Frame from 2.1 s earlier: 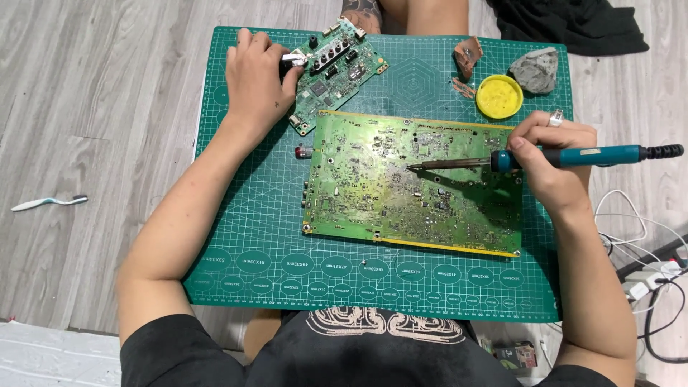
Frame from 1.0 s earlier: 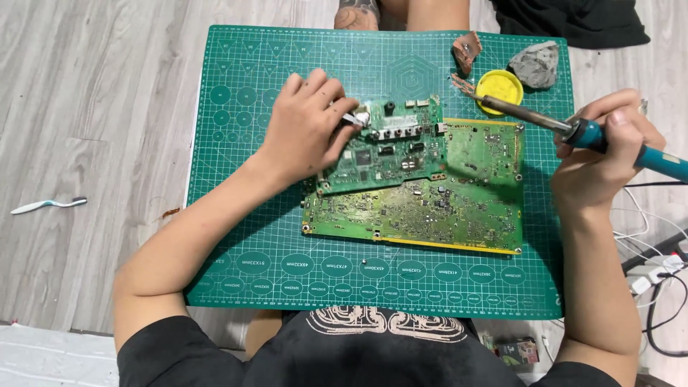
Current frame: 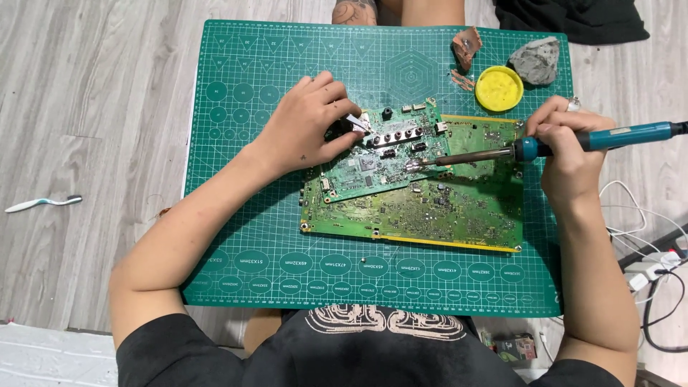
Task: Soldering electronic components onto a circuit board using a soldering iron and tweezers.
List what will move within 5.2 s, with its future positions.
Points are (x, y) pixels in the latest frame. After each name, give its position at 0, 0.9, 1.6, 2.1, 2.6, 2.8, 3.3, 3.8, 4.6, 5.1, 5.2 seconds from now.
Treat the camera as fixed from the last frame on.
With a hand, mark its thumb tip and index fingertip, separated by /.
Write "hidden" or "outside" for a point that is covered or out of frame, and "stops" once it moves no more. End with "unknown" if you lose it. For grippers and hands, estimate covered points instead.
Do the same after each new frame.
teal soldering iron: (527, 148) (512, 150) (516, 155) (514, 158) (514, 157) (514, 158) (512, 158) stops
metal tweezers: (356, 123) (357, 127) (359, 123) (358, 122) (357, 123) (355, 119) (379, 163) stops
left hand: (359, 128)/(354, 114) (359, 132)/(358, 114) (360, 127)/(362, 108) (359, 127)/(361, 109) (359, 127)/(361, 109) (363, 126)/(361, 94) (373, 149)/(370, 146) (375, 149)/(374, 150) (370, 152)/(371, 149) stops
right hand: (544, 128)/(533, 144) (528, 134)/(519, 150) (532, 138)/(524, 151) (530, 142)/(521, 153) (531, 140)/(522, 151) (532, 142)/(523, 153) (530, 141)/(521, 152) (524, 143)/(518, 152) stops

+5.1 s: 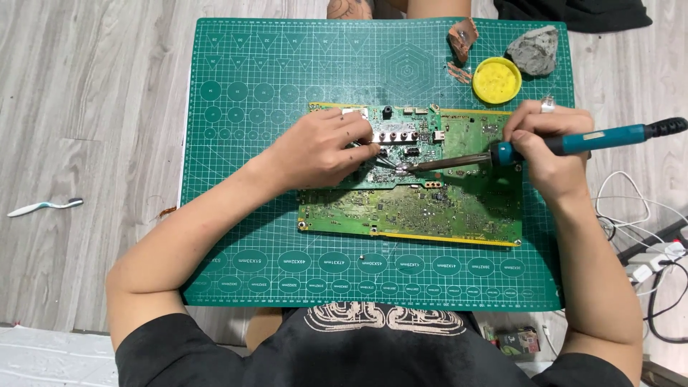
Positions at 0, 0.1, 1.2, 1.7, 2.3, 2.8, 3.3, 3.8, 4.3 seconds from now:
teal soldering iron: (503, 154) (509, 153) (506, 153) (505, 152) (508, 154) (501, 156) (522, 144) (526, 144) (527, 148)
metal tweezers: (381, 158) (379, 156) (340, 96) (314, 47) (311, 51) (325, 63) (342, 81) (352, 97) (354, 103)
left hand: (367, 150)/(371, 149) (365, 149)/(369, 147) (343, 97)/(345, 93) (292, 54)/(306, 42) (299, 57)/(302, 42) (315, 72)/(321, 54) (325, 87)/(337, 76) (336, 96)/(347, 89) (337, 104)/(352, 96)
right hand: (519, 138)/(514, 150) (524, 138)/(520, 149) (522, 138)/(517, 148) (522, 138)/(517, 151) (523, 138)/(518, 150) (515, 140)/(509, 151) (538, 122)/(545, 98) (543, 117)/(552, 113) (545, 117)/(552, 121)

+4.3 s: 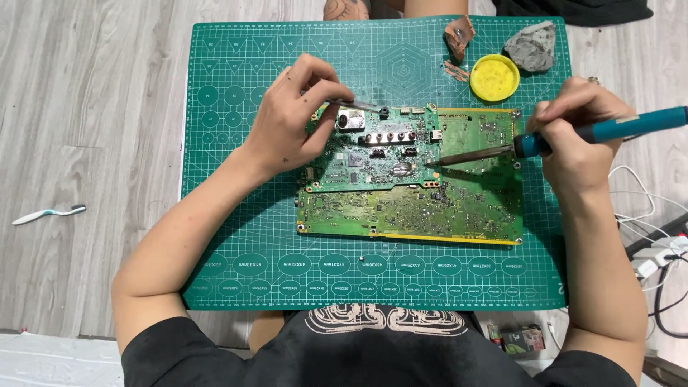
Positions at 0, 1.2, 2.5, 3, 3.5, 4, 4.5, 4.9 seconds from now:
teal soldering iron: (527, 145) (504, 157) (501, 159) (510, 161) (509, 159) (508, 153) (509, 162) (510, 160)
metal tweezers: (350, 104) (382, 162) (382, 163) (382, 163) (383, 160) stops
left hand: (334, 105)/(349, 97) (359, 156)/(375, 157) (353, 159)/(371, 155) (353, 158)/(371, 154) (355, 156)/(373, 153) (356, 155)/(372, 151) (357, 155)/(373, 152) (363, 150)/(375, 148)
right hand: (544, 114)/(551, 118) (519, 135)/(518, 136) (516, 145)/(510, 141) (525, 143)/(518, 140) (526, 141)/(520, 137) (522, 139)/(517, 134) (524, 142)/(519, 141) (526, 139)/(522, 139)

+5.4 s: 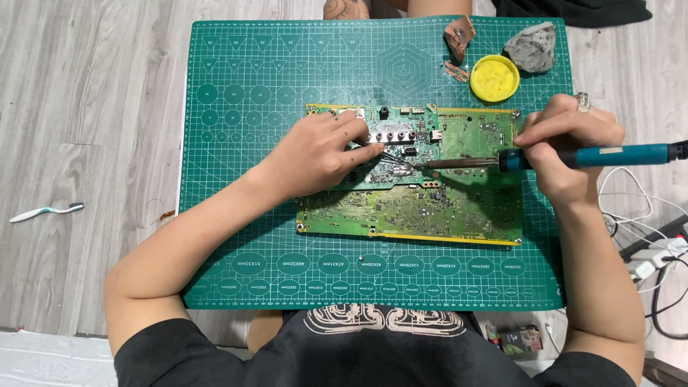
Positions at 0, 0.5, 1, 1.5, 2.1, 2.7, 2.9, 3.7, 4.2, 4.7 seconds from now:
metal tweezers: (388, 157) (389, 151) (393, 153) (373, 130) (372, 132) (367, 122) (369, 118) (373, 131) (387, 154) (387, 155)
left hand: (366, 146)/(377, 147) (364, 150)/(380, 142) (367, 151)/(381, 144) (349, 130)/(364, 122) (362, 126)/(358, 127) (359, 116)/(358, 118) (359, 113)/(359, 112) (361, 126)/(364, 122) (376, 145)/(375, 142) (373, 147)/(377, 142)

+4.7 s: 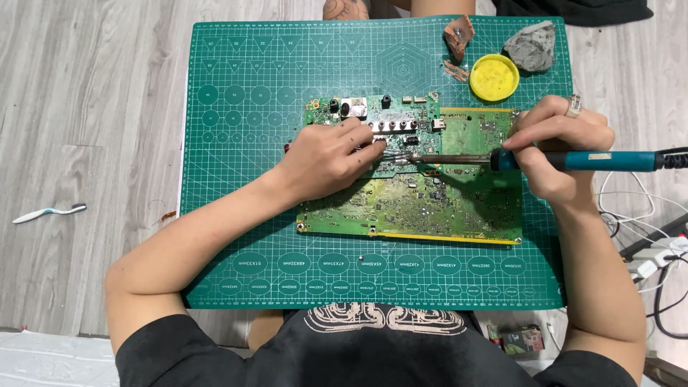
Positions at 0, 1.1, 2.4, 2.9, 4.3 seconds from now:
metal tweezers: (388, 156) (384, 155) (390, 158) (389, 153) (374, 159)
left hand: (374, 148)/(377, 143) (371, 147)/(373, 141) (373, 154)/(378, 150) (378, 146)/(377, 143) (361, 148)/(355, 151)

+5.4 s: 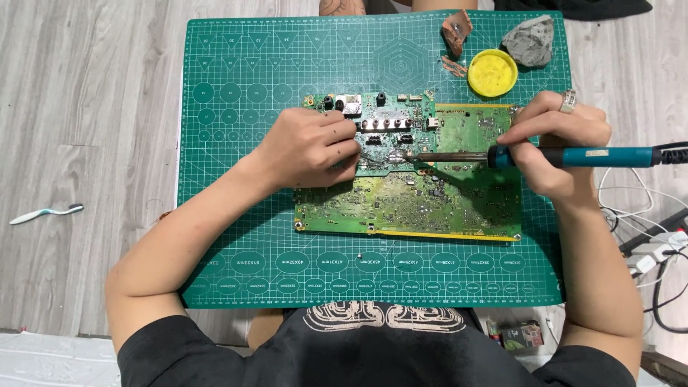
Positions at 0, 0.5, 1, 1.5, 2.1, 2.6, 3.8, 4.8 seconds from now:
metal tweezers: (367, 157) (373, 153) (372, 152) (372, 152) (371, 151) (371, 150) (372, 151) (378, 148)
left hand: (353, 145)/(339, 152) (360, 145)/(349, 148) (358, 148)/(350, 148) (359, 146)/(351, 148) (358, 145)/(350, 147) (358, 145)/(352, 146) (359, 146)/(350, 148) (364, 143)/(355, 143)
right hand: (517, 152)/(505, 142) (509, 144)/(503, 121) (503, 142)/(489, 121) (509, 148)/(495, 125) (520, 146)/(505, 129) (518, 146)/(504, 136) (515, 151)/(496, 140) (513, 141)/(501, 138)

